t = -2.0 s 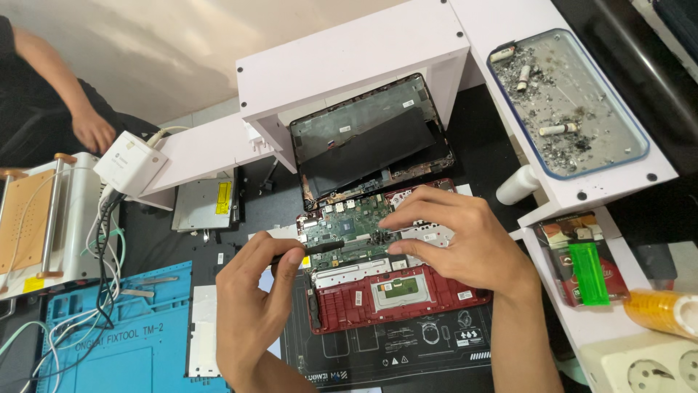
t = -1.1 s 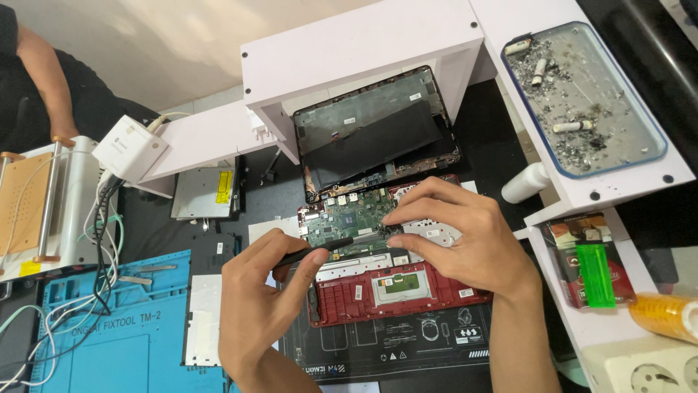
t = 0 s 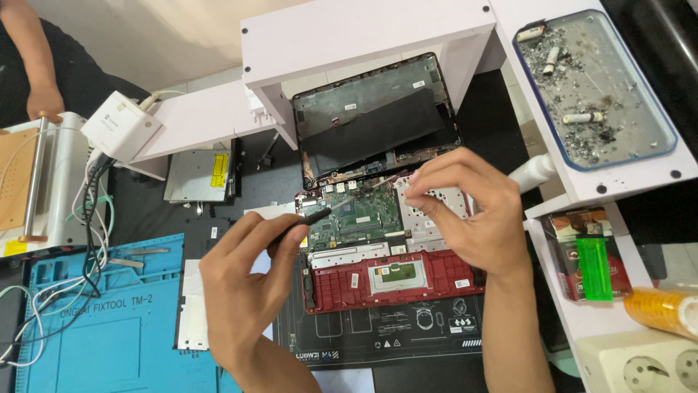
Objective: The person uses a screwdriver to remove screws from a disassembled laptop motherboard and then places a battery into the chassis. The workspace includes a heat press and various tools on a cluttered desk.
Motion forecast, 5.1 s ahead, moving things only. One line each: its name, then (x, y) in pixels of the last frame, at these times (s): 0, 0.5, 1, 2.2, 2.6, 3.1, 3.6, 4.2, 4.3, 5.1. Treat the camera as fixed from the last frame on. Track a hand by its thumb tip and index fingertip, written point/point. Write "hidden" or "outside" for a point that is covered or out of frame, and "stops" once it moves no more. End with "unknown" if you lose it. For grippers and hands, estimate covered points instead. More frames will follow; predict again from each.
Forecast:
black-handled screwdriver: (306, 221) (281, 242) (281, 244) (342, 256) hidden hidden hidden (396, 238) (367, 227) (304, 191)
thin metal screwdriver with screws clinging to it: (393, 181) (386, 203) (380, 210) hidden hidden hidden hidden hidden hidden (413, 168)
left hand: (302, 227)/(294, 218) (278, 245)/(266, 229) (282, 251)/(267, 229) (363, 253)/(354, 228) (410, 235)/(406, 216) (423, 239)/(420, 228) (424, 266)/(428, 249) (426, 243)/(398, 235) (391, 227)/(373, 218) (302, 195)/(301, 182)
right hand: (411, 198)/(416, 191) (421, 191)/(424, 186) (404, 204)/(409, 194) (412, 191)/(407, 178) (418, 188)/(414, 173) (420, 189)/(418, 172) (421, 187)/(419, 172) (428, 180)/(423, 169) (430, 177)/(425, 166) (455, 166)/(453, 157)

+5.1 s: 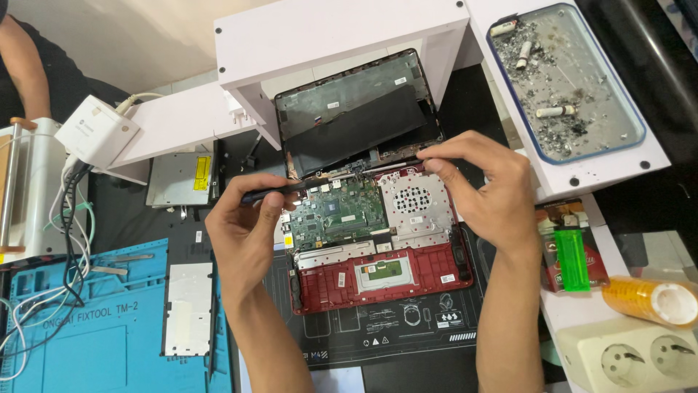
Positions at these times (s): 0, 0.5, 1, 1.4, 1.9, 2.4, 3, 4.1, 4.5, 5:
black-handled screwdriver: (284, 190) (301, 191) (311, 190) (313, 191) (314, 197) (313, 194) (311, 196) (319, 201) stops
thin metal screwdriver with screws clinging to it: (390, 164) (406, 156) (395, 162) (386, 171) (396, 173) (394, 175) (393, 173) (388, 181) stops
left hand: (281, 194)/(280, 181) (304, 196)/(304, 180) (305, 198)/(304, 181) (306, 197)/(305, 181) (304, 207)/(301, 188) (304, 201)/(294, 188) (298, 194)/(293, 194) (304, 195)/(298, 206) (301, 197)/(295, 200) (303, 198)/(296, 195)
right hand: (431, 160)/(429, 151) (397, 177)/(386, 160) (397, 177)/(384, 159) (393, 188)/(390, 164) (397, 185)/(404, 166) (403, 177)/(406, 165) (403, 174)/(406, 165) (386, 196)/(389, 173) (387, 193)/(389, 172) (392, 190)/(397, 172)

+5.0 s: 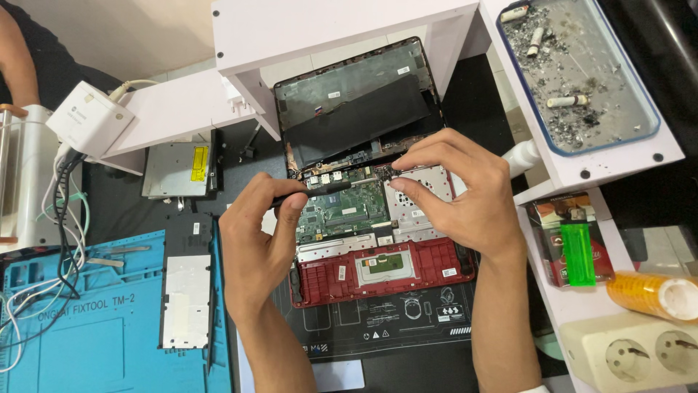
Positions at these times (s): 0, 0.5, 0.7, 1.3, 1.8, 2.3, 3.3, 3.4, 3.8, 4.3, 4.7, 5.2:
left hand: (305, 190)/(298, 186) (310, 192)/(302, 188) (310, 193)/(302, 188) (309, 193)/(300, 187) (308, 193)/(299, 188) (305, 192)/(297, 189) (310, 193)/(301, 190) (310, 193)/(302, 190) (304, 191)/(299, 193) (305, 193)/(301, 197) (322, 200)/(310, 197) (331, 205)/(314, 198)
right hand: (397, 183)/(404, 164) (387, 186)/(398, 162) (386, 183)/(393, 161) (384, 184)/(393, 161) (390, 178)/(393, 164) (393, 176)/(398, 164) (380, 183)/(378, 157) (382, 182)/(379, 158) (378, 185)/(377, 156) (380, 183)/(382, 166) stops

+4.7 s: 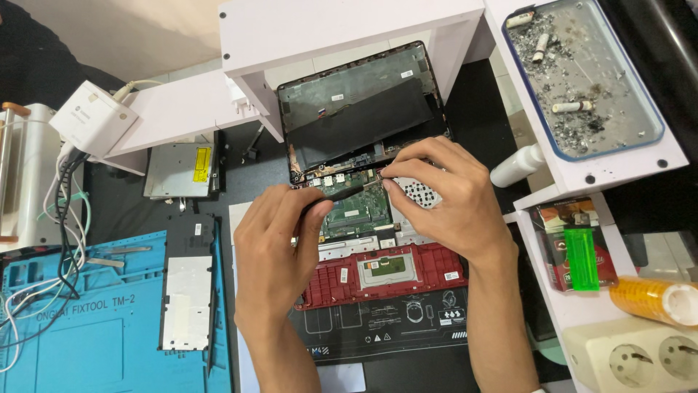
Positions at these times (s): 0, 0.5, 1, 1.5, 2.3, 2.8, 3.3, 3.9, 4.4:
black-handled screwdriver: (337, 196) (338, 197) (338, 196) (335, 197) (257, 206) (271, 208) (274, 207) (276, 208) (283, 216)
thin metal screwdriver with screws clinging to it: (387, 179) (388, 177) (387, 177) (384, 176) (371, 161) (369, 174) (368, 173) (369, 175) (372, 189)
left hand: (329, 201)/(316, 198) (337, 206)/(320, 199) (336, 204)/(321, 196) (331, 204)/(317, 198) (235, 207)/(234, 207) (245, 206)/(242, 209) (249, 207)/(248, 206) (258, 209)/(252, 206) (273, 220)/(261, 210)
right hand: (389, 183)/(389, 171) (389, 184)/(387, 169) (388, 183)/(384, 169) (391, 176)/(387, 166) (407, 166)/(408, 155) (396, 170)/(410, 161) (395, 172)/(406, 163) (393, 173)/(401, 163) (389, 187)/(395, 174)

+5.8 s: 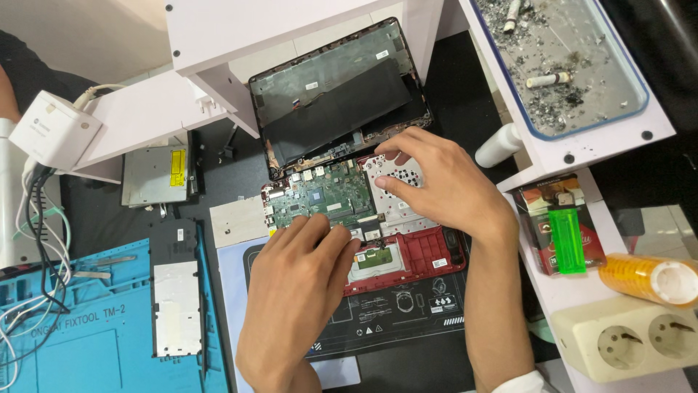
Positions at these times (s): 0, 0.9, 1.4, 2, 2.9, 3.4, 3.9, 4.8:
black-handled screwdriver: hidden hidden hidden hidden hidden hidden (322, 226) (237, 234)
left hand: (354, 244)/(338, 253) (375, 256)/(363, 250) (386, 255)/(366, 252) (388, 261)/(386, 246) (381, 255)/(374, 242) (389, 254)/(382, 244) (313, 229)/(301, 231) (238, 243)/(233, 254)
right hand: (379, 183)/(382, 152) (380, 181)/(385, 150) (384, 178)/(389, 147) (385, 174)/(389, 145) (387, 176)/(391, 146) (388, 168)/(391, 146) (394, 163)/(396, 143) (400, 157)/(400, 143)

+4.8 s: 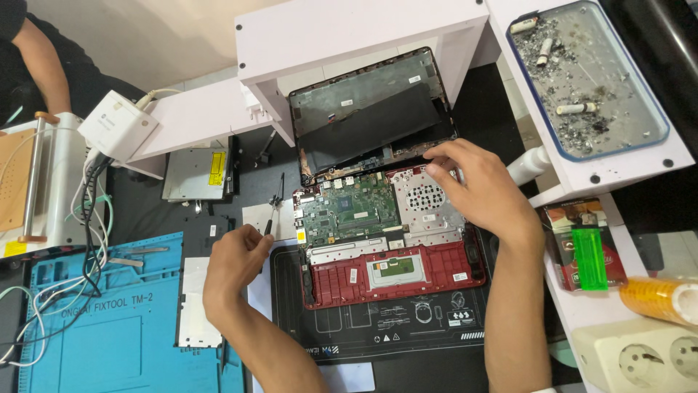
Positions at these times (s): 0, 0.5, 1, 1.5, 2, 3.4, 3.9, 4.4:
black-handled screwdriver: (267, 230) (274, 236) (279, 240) (285, 245) stops
left hand: (268, 238)/(262, 249) (279, 244)/(265, 245) (309, 229)/(290, 220) (320, 233)/(294, 216) (402, 299)/(396, 271) (375, 304)/(371, 282) (375, 303)/(374, 277) (327, 301)/(308, 284)
right hand: (431, 167)/(431, 156) (443, 177)/(451, 149) (442, 183)/(465, 141) (438, 185)/(468, 134) (421, 257)/(424, 233) (430, 298)/(423, 268) (435, 301)/(415, 262) (469, 293)/(496, 254)

